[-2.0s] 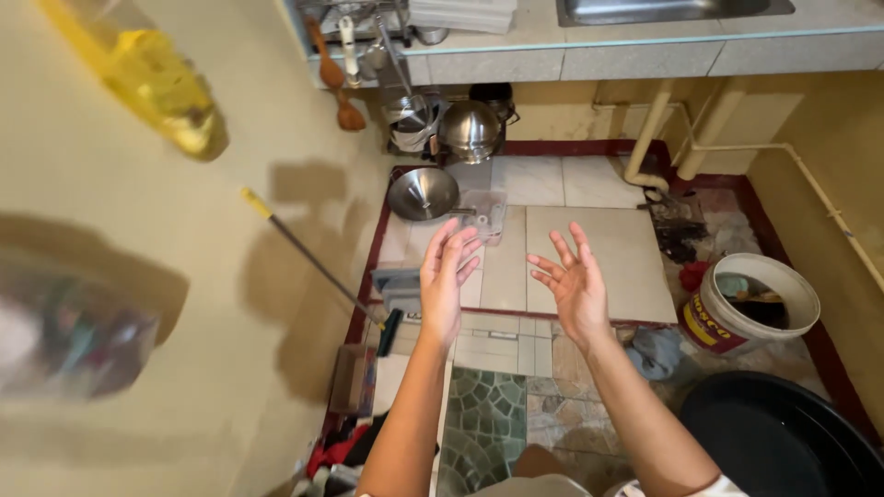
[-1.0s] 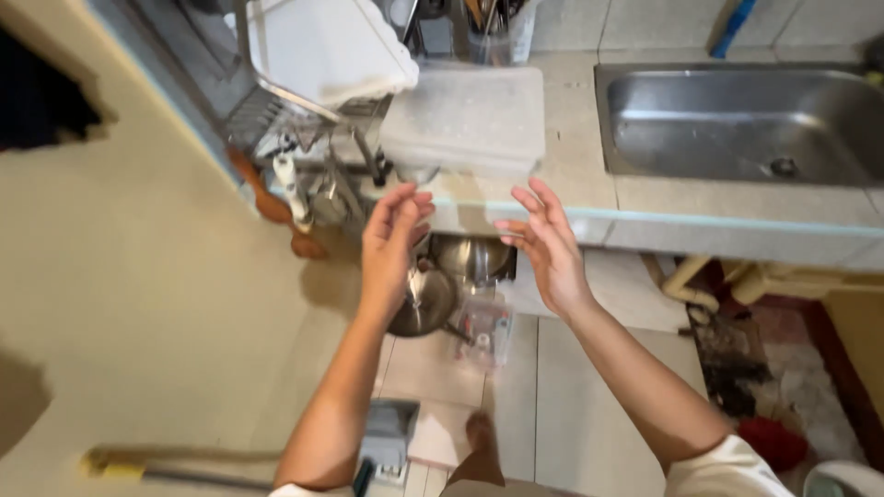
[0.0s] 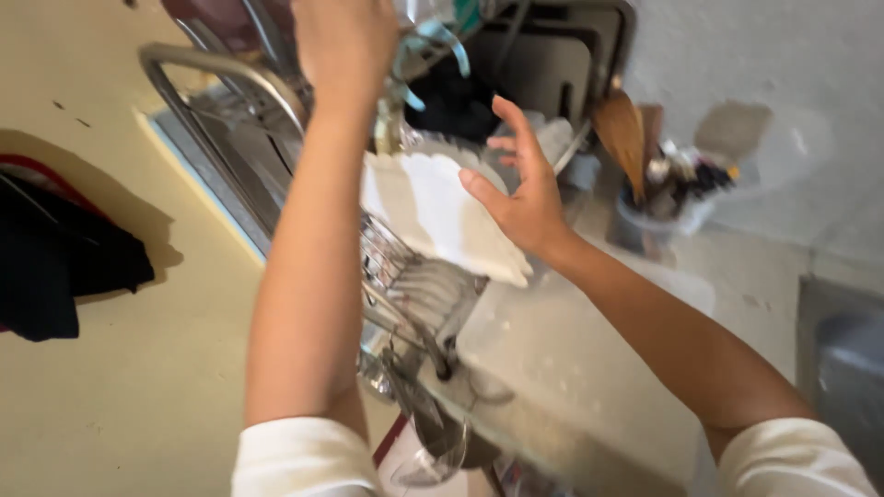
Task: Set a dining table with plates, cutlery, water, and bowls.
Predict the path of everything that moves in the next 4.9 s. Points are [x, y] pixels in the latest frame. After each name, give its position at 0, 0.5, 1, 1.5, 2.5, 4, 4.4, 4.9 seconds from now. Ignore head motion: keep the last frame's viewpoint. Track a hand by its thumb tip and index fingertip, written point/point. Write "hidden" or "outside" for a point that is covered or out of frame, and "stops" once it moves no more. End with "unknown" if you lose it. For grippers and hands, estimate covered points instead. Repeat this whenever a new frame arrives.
translucent patterned plastic cup: hidden hidden hidden [317, 43] [418, 27] hidden hidden hidden
left hand: outside/[365, 0] outside [351, 3]/outside outside [410, 69]/[305, 9] unknown
right hand: [466, 179]/[499, 102] [418, 48]/outside [416, 65]/[419, 8] [416, 69]/[419, 13] [499, 63]/[471, 0] unknown

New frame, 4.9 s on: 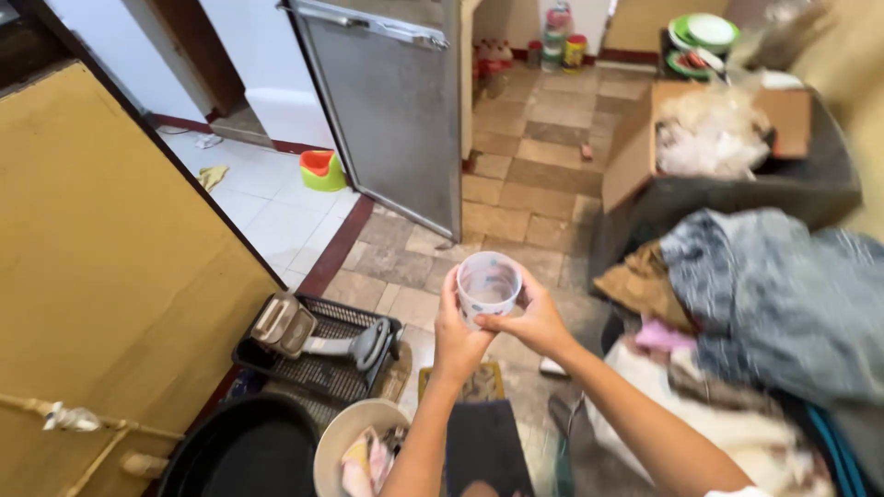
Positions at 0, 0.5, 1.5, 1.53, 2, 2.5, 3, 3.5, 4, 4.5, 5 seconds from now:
translucent patterned plastic cup: [488, 289] [454, 179] [311, 91] [306, 92] [221, 79] [148, 47] [77, 33] [15, 15] outside outside outside
left hand: [504, 317]/[461, 265] [465, 194]/[432, 164] [324, 96]/[290, 86] [318, 97]/[284, 88] [237, 85]/[200, 78] [165, 52]/[129, 49] [91, 33]/[55, 32] [26, 18]/outside outside outside outside
right hand: [478, 320]/[489, 262] [452, 196]/[455, 161] [316, 100]/[304, 85] [311, 101]/[298, 86] [227, 86]/[216, 78] [154, 53]/[140, 44] [85, 42]/[77, 33] [19, 23]/[14, 15] outside outside outside

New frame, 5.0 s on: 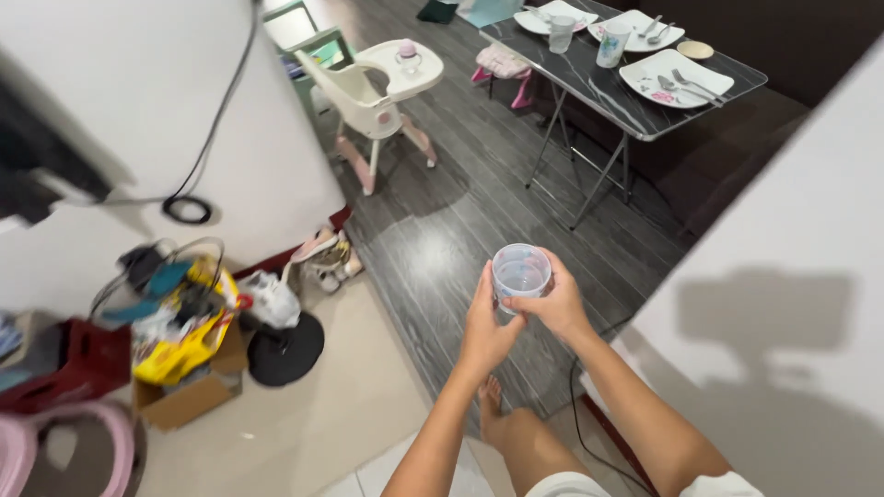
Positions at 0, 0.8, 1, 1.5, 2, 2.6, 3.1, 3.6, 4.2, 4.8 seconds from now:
translucent patterned plastic cup: [521, 277] [564, 68] [574, 61] [608, 67] [611, 76] [609, 61] stops
left hand: [525, 315]/[486, 260] [546, 92]/[548, 66] [553, 84]/[562, 57] [592, 77]/[601, 70] [598, 82]/[604, 76] [581, 70]/[592, 63] [554, 31]/[566, 23] outside outside outside
right hand: [507, 302]/[524, 254] [547, 82]/[585, 54] [556, 71]/[593, 46] [594, 76]/[633, 59] [597, 82]/[635, 69] [592, 73]/[643, 52] [592, 8]/[630, 9] outside outside outside

